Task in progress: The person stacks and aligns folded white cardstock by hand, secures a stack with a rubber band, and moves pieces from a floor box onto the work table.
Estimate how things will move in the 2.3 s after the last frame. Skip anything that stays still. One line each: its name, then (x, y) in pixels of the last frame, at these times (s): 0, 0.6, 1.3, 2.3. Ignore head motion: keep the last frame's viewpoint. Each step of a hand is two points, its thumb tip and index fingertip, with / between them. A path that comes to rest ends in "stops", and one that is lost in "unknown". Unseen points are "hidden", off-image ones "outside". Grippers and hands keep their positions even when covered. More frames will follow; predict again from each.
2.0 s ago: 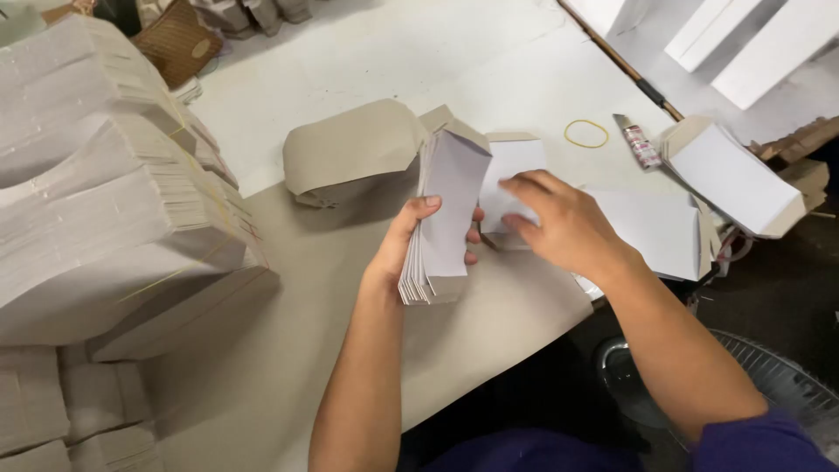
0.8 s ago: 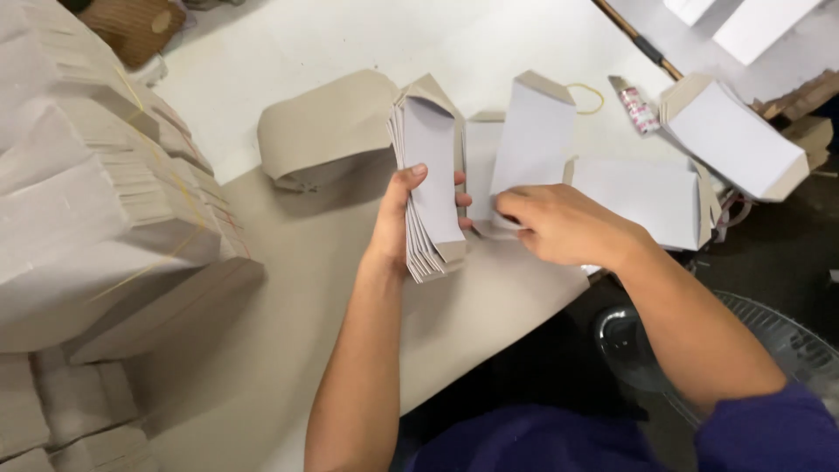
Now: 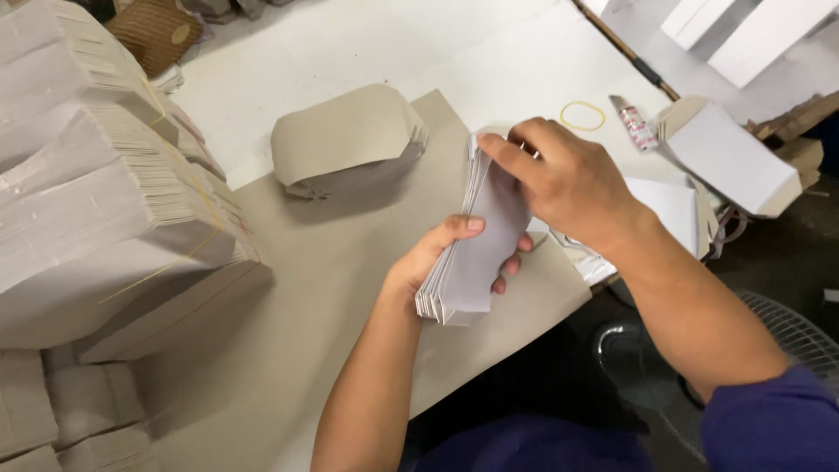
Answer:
stack of folded white cardstock: (475, 236) (435, 196) (466, 219) (440, 208)
left hand: (481, 217)/(519, 210) (429, 175)/(461, 183) (454, 212)/(498, 200) (441, 189)/(438, 170)
right hand: (523, 165)/(486, 138) (524, 261)/(508, 246) (509, 168)/(492, 112) (529, 251)/(516, 226)

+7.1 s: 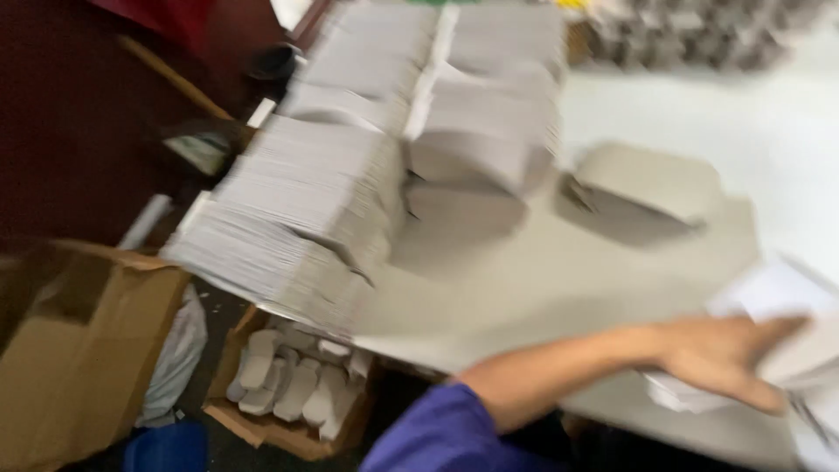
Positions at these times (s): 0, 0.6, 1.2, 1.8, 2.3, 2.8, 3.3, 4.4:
stack of folded white cardstock: (747, 334) outside (575, 326) (578, 326) (578, 326) (614, 330) (604, 347) (649, 349)
thin pile of white cardstock with grey flaps: hidden (807, 333) (727, 332) (642, 373) (661, 399) (620, 321) hidden hidden
left hand: (764, 404)/(796, 326) (603, 402)/(600, 422) (545, 312)/(506, 277) (646, 438)/(645, 387) outside/(626, 454) (608, 392)/(599, 287) (578, 355)/(560, 307) (605, 352)/(576, 274)

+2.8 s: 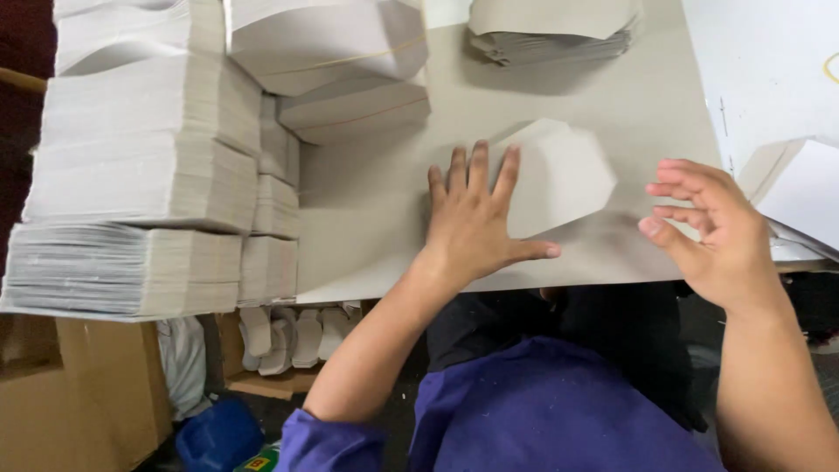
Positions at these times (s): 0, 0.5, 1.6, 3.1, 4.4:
stack of folded white cardstock: (544, 184) (546, 203) (595, 184) (602, 135) (681, 94)
left hand: (555, 254)/(513, 141) (518, 225)/(485, 179) (538, 215)/(490, 134) (544, 165)/(494, 116) outside
right hand: (646, 223)/(663, 168) (588, 206)/(617, 136) (641, 242)/(666, 183) (640, 182)/(686, 117) (706, 62)/(773, 27)

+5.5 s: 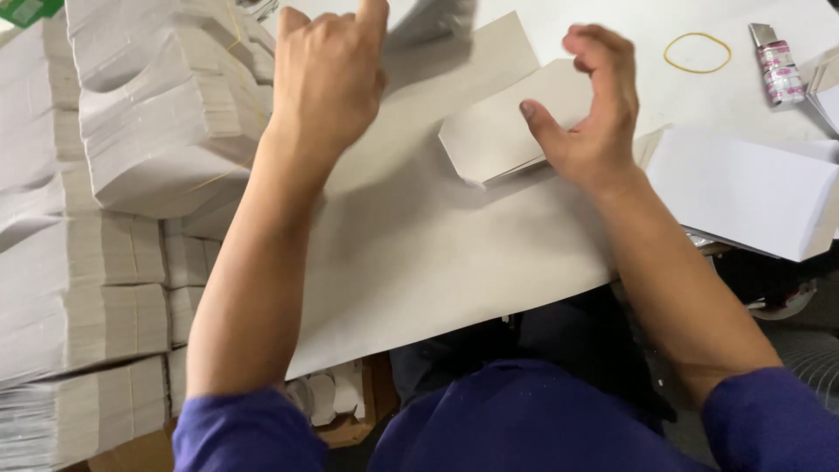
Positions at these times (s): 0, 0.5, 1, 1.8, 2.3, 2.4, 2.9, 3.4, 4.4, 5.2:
curved stack of folded grey-white cardstock: (413, 24) (464, 252) (452, 254) (470, 267) (471, 242) (489, 242) (456, 252) (443, 266) (452, 254) (453, 244)
left hand: (368, 62)/(370, 25) (423, 261)/(411, 245) (440, 321)/(369, 236) (433, 297)/(404, 262) (465, 291)/(437, 289) (471, 299)/(439, 294) (437, 303)/(382, 255) (377, 306)/(367, 245) (397, 292)/(379, 233) (395, 279)/(384, 234)
right hand: (532, 96)/(564, 46) (505, 246)/(520, 230) (523, 300)/(552, 174) (517, 297)/(557, 201) (534, 233)/(569, 228) (535, 225)/(583, 216) (525, 263)/(550, 210) (508, 293)/(547, 225) (524, 279)/(547, 244) (534, 283)/(543, 235)

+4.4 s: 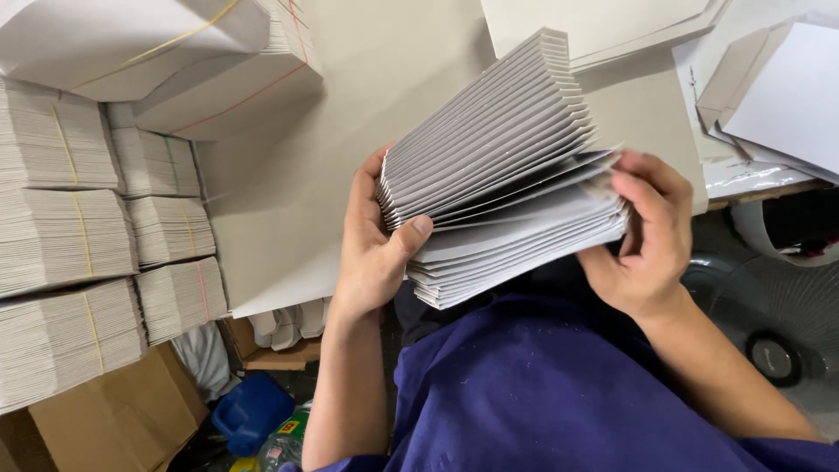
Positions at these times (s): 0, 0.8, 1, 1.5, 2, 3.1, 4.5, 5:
curved stack of folded grey-white cardstock: (505, 177) (504, 163) (505, 165) (501, 170) (518, 179) (511, 188) (518, 200) (520, 202)
left hand: (421, 223)/(397, 147) (418, 207)/(402, 149) (426, 213)/(410, 152) (426, 226)/(422, 171) (493, 296)/(406, 175) (455, 265)/(366, 173) (409, 267)/(417, 175) (409, 251)/(418, 176)
right hand: (571, 218)/(620, 176) (583, 224)/(612, 164) (571, 223)/(603, 163) (575, 281)/(562, 273) (596, 198)/(614, 143) (580, 232)/(623, 117) (605, 235)/(649, 213) (609, 235)/(651, 215)

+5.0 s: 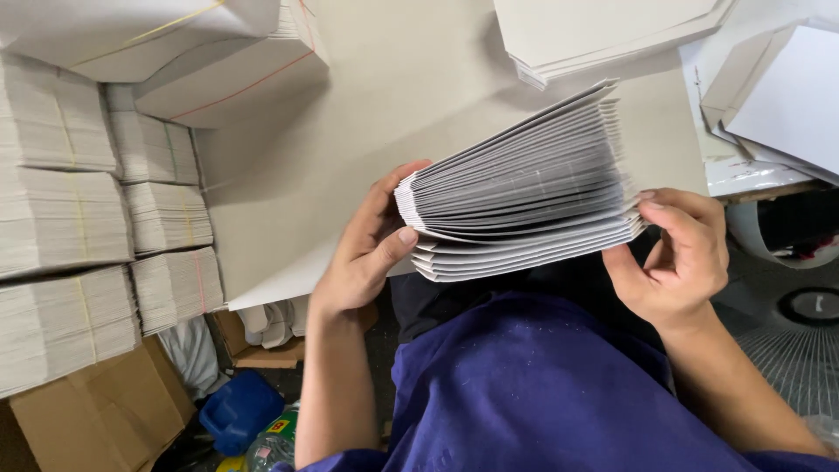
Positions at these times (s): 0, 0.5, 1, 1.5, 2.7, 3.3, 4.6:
stack of folded white cardstock: (606, 31) (606, 31) (606, 31) (606, 31) (606, 31) outside (548, 136)
curved stack of folded grey-white cardstock: (519, 191) (526, 202) (491, 171) (514, 190) outside outside (540, 131)
left hand: (408, 240)/(417, 166) (427, 241)/(433, 181) (391, 225)/(388, 150) (432, 245)/(424, 180) outside outside (475, 188)/(406, 75)
right hand: (608, 226)/(651, 206) (606, 236)/(649, 219) (570, 213)/(607, 203) (562, 191)/(590, 92) outside outside (598, 179)/(601, 85)

